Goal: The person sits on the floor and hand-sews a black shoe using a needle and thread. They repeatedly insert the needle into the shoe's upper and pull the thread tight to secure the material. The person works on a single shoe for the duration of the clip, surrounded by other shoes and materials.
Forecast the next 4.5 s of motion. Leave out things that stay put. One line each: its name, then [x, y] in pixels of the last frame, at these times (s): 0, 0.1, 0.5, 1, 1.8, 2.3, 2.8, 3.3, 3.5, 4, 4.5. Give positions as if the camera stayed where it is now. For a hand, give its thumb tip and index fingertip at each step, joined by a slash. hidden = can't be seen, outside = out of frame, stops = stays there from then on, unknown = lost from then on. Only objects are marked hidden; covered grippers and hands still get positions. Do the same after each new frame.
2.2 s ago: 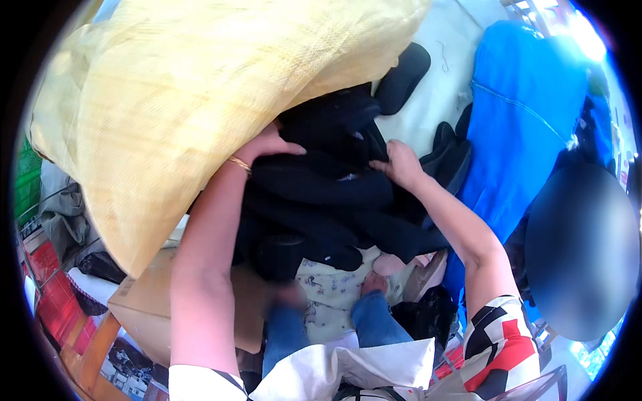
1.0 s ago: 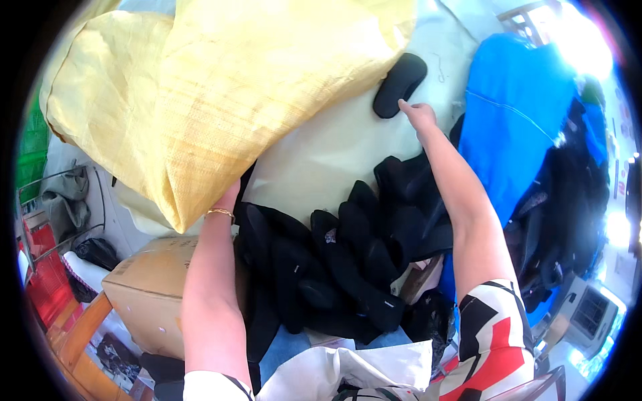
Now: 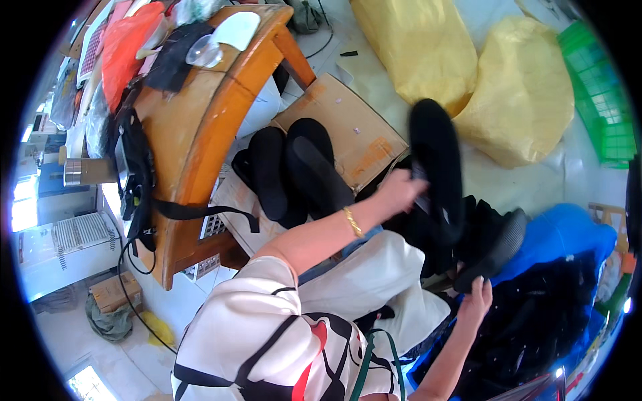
black cloth shoe: [493, 251] [479, 233] [349, 140] [366, 140] stops
black cloth shoe: [436, 165] [395, 139] [318, 131] [336, 146] stops
small black fabric bow: hidden hidden hidden hidden hidden hidden [358, 339] [362, 361] [354, 358] [350, 348] [345, 350]
sewing needle with thread: hidden hidden hidden hidden [404, 346] [420, 362] [377, 371] hidden hidden hidden hidden
small scissors: hidden hidden hidden [341, 322] [341, 322] [341, 322] [341, 322] [341, 322] [341, 322] [341, 322] [364, 365]
left hand: [425, 183]/[422, 192] [389, 171]/[386, 181] [333, 164]/[311, 151] [337, 169]/[320, 142] [389, 273]/[388, 261] [386, 277]/[388, 267] [367, 341]/[367, 334] [360, 364]/[368, 352] [348, 358]/[357, 355] [345, 350]/[353, 347] [342, 354]/[351, 352]
right hand: [480, 277]/[478, 271] [462, 266]/[463, 255] [371, 162]/[376, 168] [437, 235]/[434, 230] [404, 351]/[410, 350] [409, 361]/[411, 360] [376, 366]/[379, 365] [357, 365]/[365, 363] [354, 369]/[362, 365] [348, 351]/[352, 348] [362, 375]/[360, 370]

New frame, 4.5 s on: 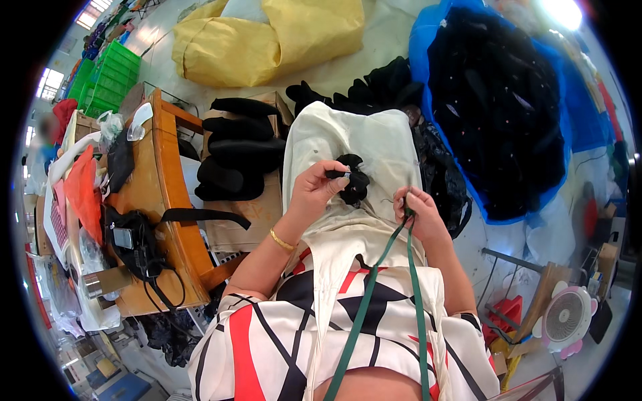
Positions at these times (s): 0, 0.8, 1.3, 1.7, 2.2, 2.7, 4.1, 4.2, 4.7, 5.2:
small black fabric bow: [341, 175] [360, 198] [353, 191] [361, 197] [356, 202] [359, 209] [357, 222] [359, 222] [367, 212] [365, 194]
sewing needle with thread: hidden hidden [382, 189] [366, 189] [392, 181] [364, 206] [359, 217] [360, 217] hidden hidden
small scissors: [406, 206] [373, 201] [372, 213] stops
left hand: [345, 182]/[346, 171] [358, 199]/[362, 189] [352, 192]/[352, 191] [356, 199]/[359, 196] [352, 205]/[356, 195] [352, 211]/[359, 200] [353, 223]/[358, 212] [354, 223]/[359, 212] [366, 218]/[366, 209] [371, 202]/[369, 190]
right hand: [400, 197]/[395, 197] [374, 203]/[380, 217] [380, 197]/[384, 191] [370, 196]/[368, 197] [386, 189]/[380, 187] [377, 211]/[369, 206] [368, 221]/[361, 220] [366, 221]/[362, 222] [374, 211]/[368, 198] [368, 204]/[368, 199]

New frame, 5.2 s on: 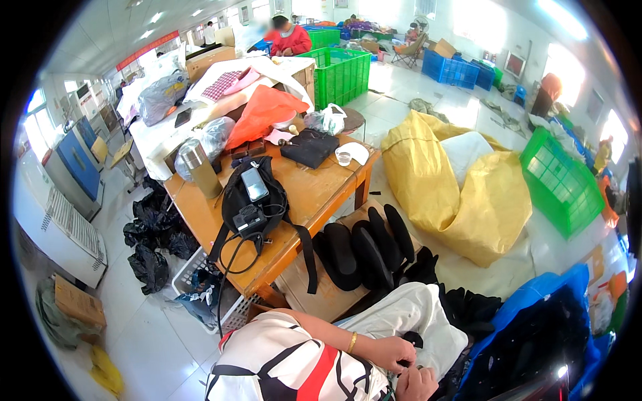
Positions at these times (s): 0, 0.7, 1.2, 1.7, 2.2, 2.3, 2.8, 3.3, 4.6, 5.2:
black cloth shoe: [399, 232] [399, 232] [399, 232] [399, 232] [405, 233] [414, 227] [431, 299] [394, 333] stops
small black fabric bow: [406, 365] [413, 369] [402, 361] [417, 367] [417, 370] [414, 371] [434, 362] [398, 340] stops
sewing needle with thread: hidden hidden [421, 366] [426, 359] [426, 363] [422, 362] [436, 366] [397, 341] [402, 345] [402, 345]
left hand: [402, 372]/[409, 365] [410, 369]/[413, 366] [412, 357]/[410, 354] [407, 242]/[402, 239] [411, 228]/[406, 226] [422, 228]/[417, 226] [413, 300]/[423, 294] [400, 344]/[405, 340] [404, 336]/[405, 336] [402, 338]/[403, 337]
right hand: [402, 371]/[405, 369] [442, 381]/[448, 378] [416, 370]/[417, 372] [424, 364]/[420, 365] [424, 369]/[418, 370] [421, 369]/[415, 370] [439, 368]/[432, 366] [395, 348]/[398, 345] [400, 353]/[399, 351] [401, 354]/[400, 352]

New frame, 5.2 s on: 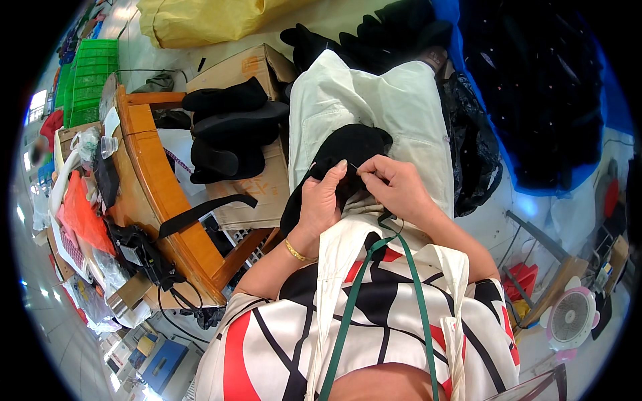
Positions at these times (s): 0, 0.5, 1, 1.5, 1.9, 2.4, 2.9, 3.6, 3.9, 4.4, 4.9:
black cloth shoe: [333, 168] [336, 170] [334, 171] [333, 172] [329, 173] [378, 155] [379, 160] [377, 154] [377, 155] [376, 154] [362, 148]
small black fabric bow: [348, 174] [353, 179] [352, 180] [352, 180] [355, 180] [376, 180] [359, 186] [370, 190] [370, 190] [371, 190] [386, 194]
sewing needle with thread: [355, 167] [357, 173] [358, 173] [358, 173] [371, 164] [401, 161] [414, 178] [379, 187] [378, 187] [379, 187] [387, 194]
left hand: [343, 164]/[345, 161] [348, 171]/[356, 169] [345, 168]/[353, 164] [347, 169]/[354, 162] [370, 184]/[374, 176] [370, 189]/[381, 174] [376, 192]/[370, 182] [364, 179]/[370, 185] [365, 180]/[371, 186] [365, 179]/[371, 182] [385, 200]/[385, 193]
right hand: [367, 178]/[365, 176] [366, 180]/[365, 182] [365, 180]/[364, 180] [362, 179]/[365, 175] [376, 171]/[381, 165] [421, 153]/[415, 157] [433, 157]/[429, 161] [394, 198]/[392, 192] [393, 198]/[391, 192] [393, 199]/[391, 193] [396, 202]/[392, 201]

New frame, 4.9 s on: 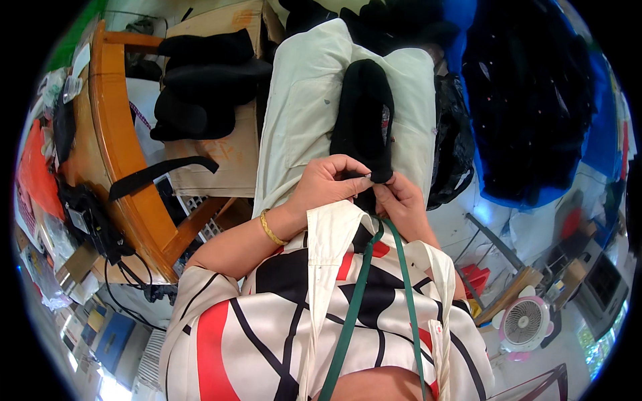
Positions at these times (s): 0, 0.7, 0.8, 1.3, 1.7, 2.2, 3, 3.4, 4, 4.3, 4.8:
black cloth shoe: [363, 122] [363, 122] [363, 122] [363, 122] [363, 122] [363, 122] [363, 122] [363, 122] [363, 122] [353, 135] [352, 131]
small black fabric bow: [369, 176] [369, 178] [369, 177] [367, 176] [358, 174] [359, 167] [344, 170] [330, 178] [324, 174] [333, 188] [336, 190]
sewing needle with thread: [369, 176] hidden hidden hidden hidden hidden hidden hidden hidden [366, 168] [341, 180]
left hand: [370, 182]/[369, 176] [369, 181]/[370, 175] [368, 180]/[369, 175] [366, 179]/[366, 174] [367, 181]/[366, 178] [361, 174]/[357, 169] [347, 182]/[345, 172] [342, 186]/[342, 175] [328, 182]/[332, 173] [318, 185]/[333, 180] [322, 196]/[331, 190]
right hand: [377, 187]/[373, 185] [374, 188]/[370, 180] [375, 189]/[370, 179] [370, 182]/[369, 171] [390, 164]/[384, 150] [367, 153]/[367, 158] [362, 170]/[364, 174] [372, 147]/[368, 156] [376, 156]/[369, 156] [373, 165]/[373, 162] [354, 189]/[354, 185]

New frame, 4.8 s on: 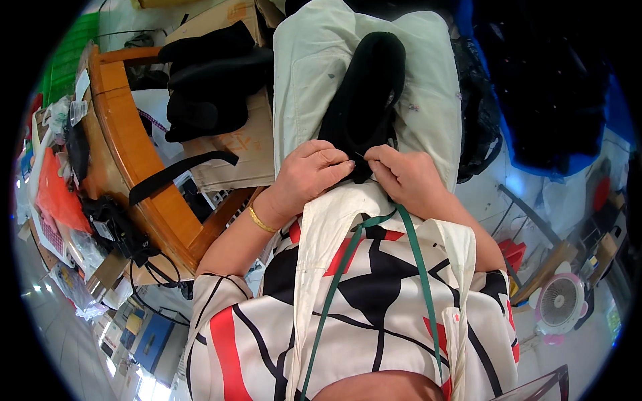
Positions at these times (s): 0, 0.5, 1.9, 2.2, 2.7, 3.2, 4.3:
sewing needle with thread: [360, 155] [356, 163] [355, 157] [354, 156] [354, 156] [340, 141] [377, 122]
left hand: [342, 175]/[350, 167] [337, 171]/[347, 164] [341, 176]/[348, 163] [340, 174]/[347, 163] [342, 173]/[349, 163] [338, 176]/[352, 164] [344, 162]/[346, 149]
right hand: [375, 164]/[374, 160] [372, 175]/[368, 170] [374, 168]/[368, 159] [372, 165]/[367, 158] [361, 155]/[365, 148] [350, 144]/[355, 139] [380, 125]/[385, 123]

